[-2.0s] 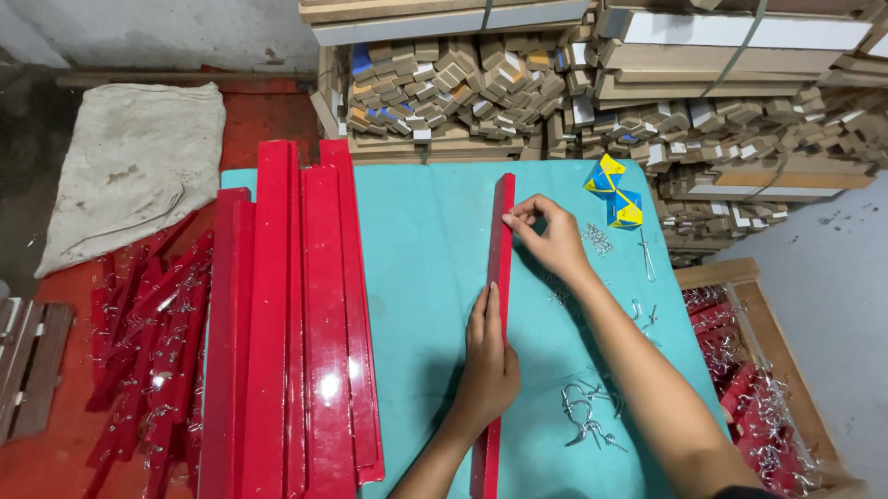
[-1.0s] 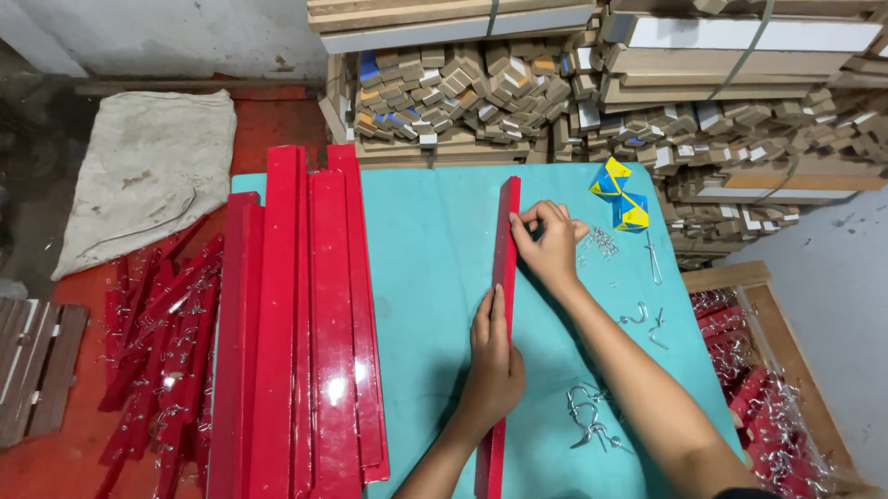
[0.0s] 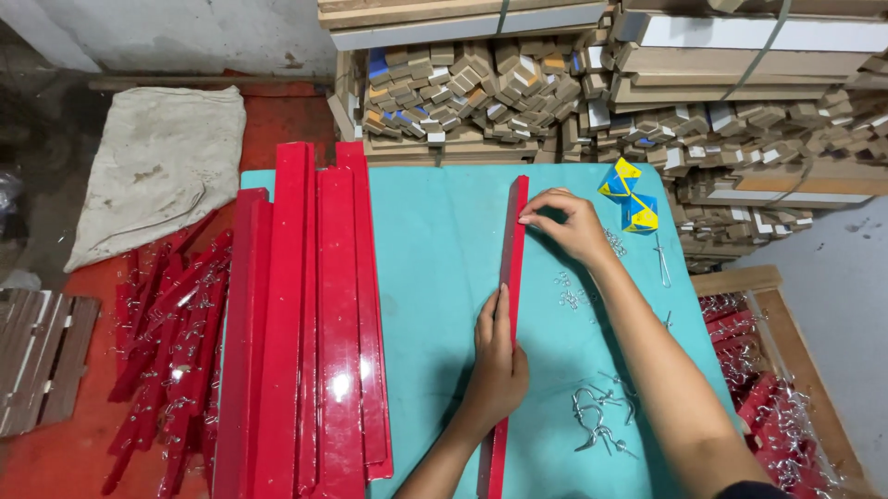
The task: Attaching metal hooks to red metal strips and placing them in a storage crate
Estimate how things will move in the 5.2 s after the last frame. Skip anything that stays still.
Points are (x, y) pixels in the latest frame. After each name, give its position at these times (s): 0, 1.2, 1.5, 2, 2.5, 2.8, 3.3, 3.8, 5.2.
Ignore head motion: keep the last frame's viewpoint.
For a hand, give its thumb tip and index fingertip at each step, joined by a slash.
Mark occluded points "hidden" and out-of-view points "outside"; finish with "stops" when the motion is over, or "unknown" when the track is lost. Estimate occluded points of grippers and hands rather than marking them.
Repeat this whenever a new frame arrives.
long red strip: (509, 316) (505, 287) (503, 283) (502, 282) (501, 283) (502, 285) (503, 284) (502, 284) (505, 298)
small metal screw eye: hidden (522, 351) (518, 378) (518, 382) stops
left hand: (511, 345)/(506, 288) (546, 435)/(502, 354) (538, 425)/(501, 354) (532, 426)/(503, 354) stops
right hand: (520, 219)/(522, 216) (534, 355)/(524, 351) (525, 383)/(520, 376) (522, 386)/(528, 392) (522, 396)/(522, 398) (520, 393)/(520, 393) (521, 398)/(518, 391) (519, 395)/(514, 388) (511, 386)/(532, 393)

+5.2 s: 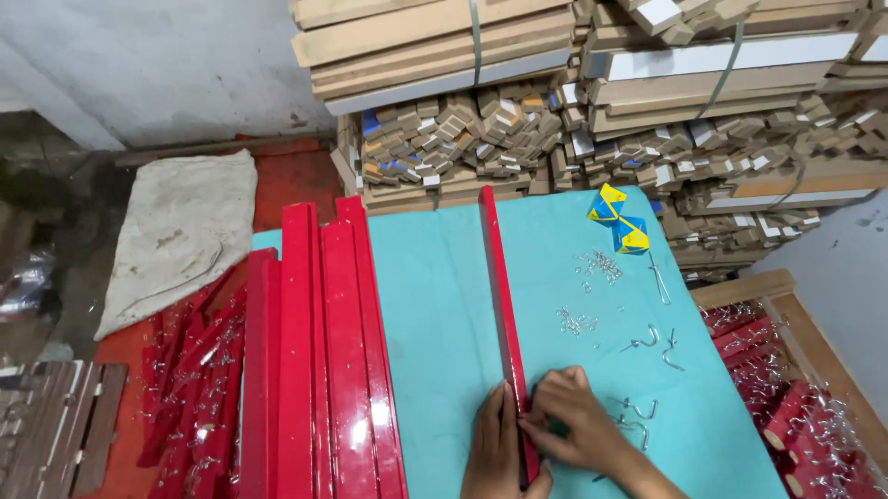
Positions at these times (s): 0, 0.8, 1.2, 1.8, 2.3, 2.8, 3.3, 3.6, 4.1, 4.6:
long red strip: (508, 333) (505, 316) (505, 310) (501, 308) (486, 313) (485, 314) (484, 314) (483, 315) (483, 312) (487, 319)
silver metal hook: (644, 340) (644, 340) (644, 340) (644, 340) (642, 342) (544, 420) (519, 435) (517, 438) (511, 446) (536, 455)
left hand: (546, 464)/(510, 390) (544, 453)/(504, 394) (536, 451)/(503, 388) (531, 449)/(499, 389) (506, 443)/(480, 390) (525, 472)/(491, 408) (524, 473)/(492, 408) (525, 474)/(491, 409) (522, 472)/(484, 404) (527, 476)/(490, 409)
right hand: (519, 421)/(542, 426) (525, 429)/(521, 423) (519, 407)/(539, 417) (513, 406)/(531, 415) (620, 352)/(644, 337) (537, 436)/(548, 419) (523, 440)/(523, 440) (523, 445)/(516, 444) (515, 459)/(504, 466) (580, 423)/(568, 405)

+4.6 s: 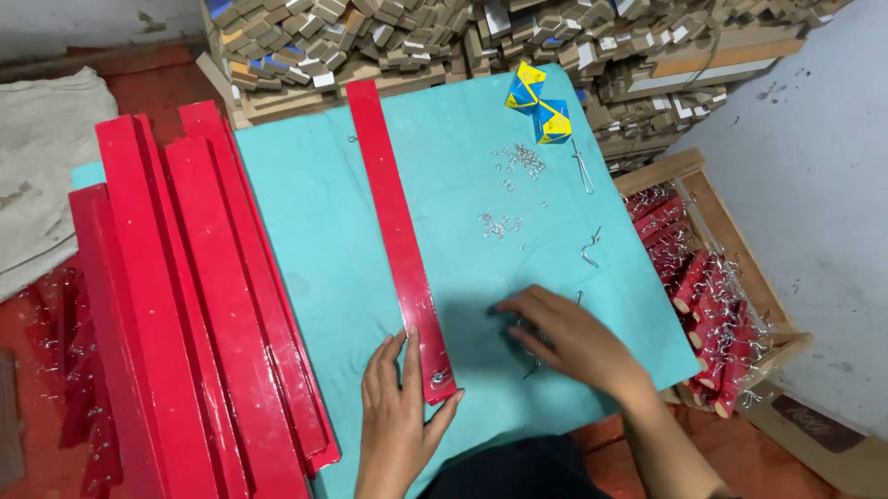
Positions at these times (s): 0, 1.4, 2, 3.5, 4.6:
long red strip: (400, 236) (411, 246) (411, 243) (411, 255) (412, 254)
silver metal hook: hidden (458, 298) (442, 322) (464, 328) (444, 328)
left hand: (462, 390)/(415, 333) (488, 410)/(422, 313) (488, 402)/(421, 317) (437, 331)/(456, 349) (465, 315)/(408, 256)
right hand: (510, 330)/(497, 313) (455, 301)/(447, 294) (445, 321)/(436, 314) (478, 357)/(467, 313) (424, 236)/(422, 240)

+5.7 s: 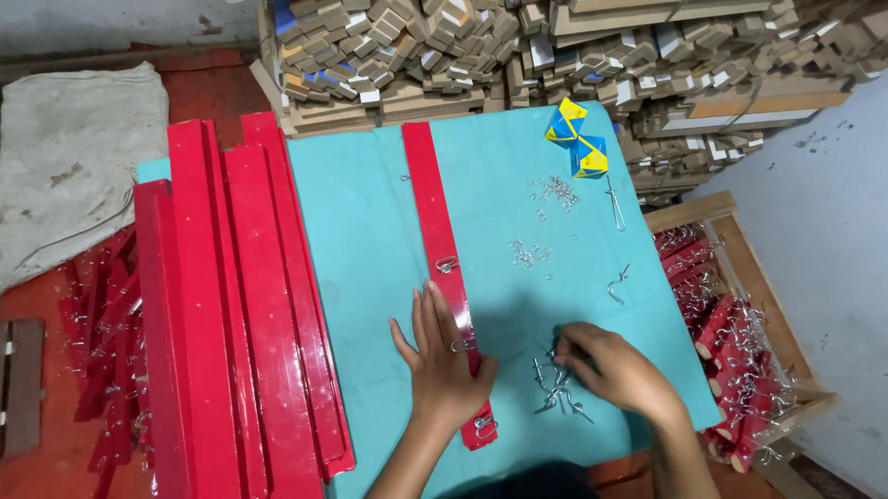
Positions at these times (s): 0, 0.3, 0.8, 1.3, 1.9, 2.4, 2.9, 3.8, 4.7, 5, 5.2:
silver metal hook: (558, 356) (546, 329) (455, 208) (450, 192) (432, 194) stops
silver metal hook: hidden hidden hidden hidden hidden (555, 385) (538, 302) (477, 237) (467, 253) stops
tangled bunch of metal hooks: (558, 395) (558, 395) (558, 395) (558, 395) (558, 395) (556, 398) (535, 309) (478, 232) (474, 244) stops
left hand: (485, 357)/(437, 289) (499, 376)/(439, 298) (499, 291)/(420, 208) (475, 269)/(430, 221) (478, 273)/(414, 219) (471, 273)/(418, 221) (469, 276)/(425, 222) (482, 270)/(460, 235) (470, 268)/(467, 260) stops
right hand: (563, 357)/(564, 361) (552, 314)/(531, 309) (462, 210)/(454, 194) (447, 197)/(452, 198) (437, 204)/(408, 175) (553, 389)/(555, 368) (539, 302)/(547, 301) (493, 216)/(485, 214) (481, 229)/(481, 235) (474, 245)/(468, 226) (475, 249)/(471, 217)

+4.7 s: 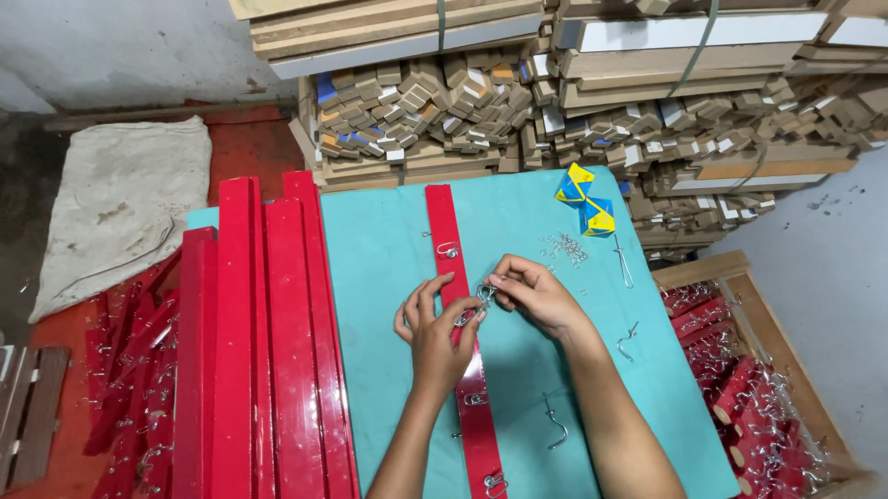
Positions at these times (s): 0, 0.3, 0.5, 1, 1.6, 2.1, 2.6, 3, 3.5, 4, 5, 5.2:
long red strip: (462, 326) (462, 326) (462, 326) (462, 326) (462, 326) (462, 326) (459, 317) (456, 317) (456, 319) (459, 317) (670, 351) (788, 380)
silver metal hook: (480, 301) (481, 302) (480, 303) (481, 304) (482, 289) (477, 285) (462, 186) (452, 187) (453, 191) (446, 183) hidden hidden
tangled bunch of metal hooks: (487, 292) (490, 292) (489, 292) (488, 293) (515, 320) (540, 412) stops
left hand: (483, 316)/(480, 307) (481, 315)/(479, 305) (480, 313)/(478, 305) (481, 311)/(478, 303) (477, 307)/(473, 305) (476, 306)/(472, 285) (490, 315)/(460, 272) (488, 316)/(460, 276) (487, 318)/(458, 275) (475, 323)/(454, 271) (683, 378)/(655, 284) (794, 422)/(770, 334)
right hand: (494, 279)/(494, 285) (487, 294)/(482, 276) (488, 298)/(485, 267) (489, 304)/(498, 251) (516, 329)/(502, 276) (475, 276)/(477, 278) (459, 178)/(470, 181) (454, 178)/(457, 187) (458, 179)/(465, 186) (446, 186)/(454, 192) (625, 431)/(633, 443) (733, 426)/(716, 412)

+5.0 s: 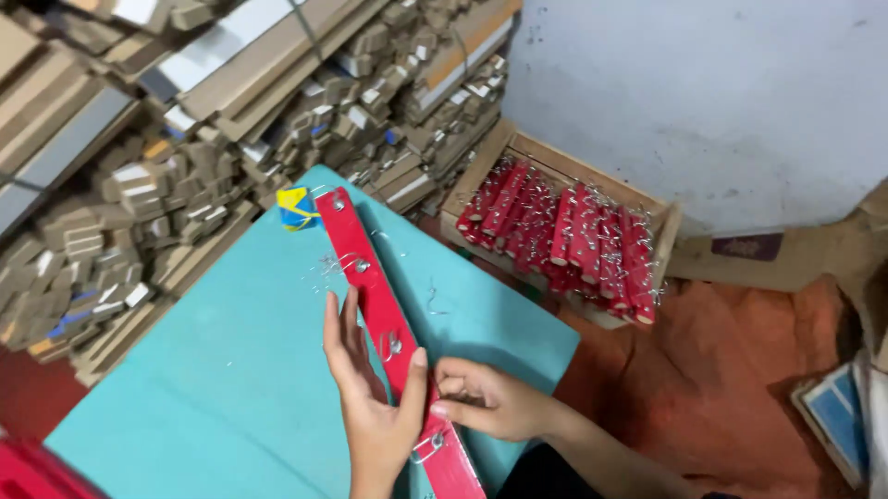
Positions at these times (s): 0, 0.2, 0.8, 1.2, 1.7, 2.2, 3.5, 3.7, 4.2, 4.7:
long red strip: (391, 340) (500, 269) (556, 181) (553, 204) (553, 208) (577, 183) hidden hidden hidden hidden
long red strip: hidden hidden hidden hidden hidden hidden outside (242, 486) (298, 425) (298, 415)
left hand: (415, 352)/(334, 300) (512, 308)/(466, 245) (549, 216)/(538, 227) (537, 243)/(531, 250) (548, 254)/(514, 244) (504, 222)/(490, 198) outside outside (350, 461)/(333, 466) (296, 416)/(245, 397)
right hand: (435, 406)/(450, 406) (513, 318)/(499, 314) (553, 194)/(551, 203) (556, 212)/(552, 218) (553, 224)/(551, 223) (503, 209)/(489, 203) outside (330, 472)/(326, 472) (335, 339)/(324, 324) (308, 327)/(303, 323)

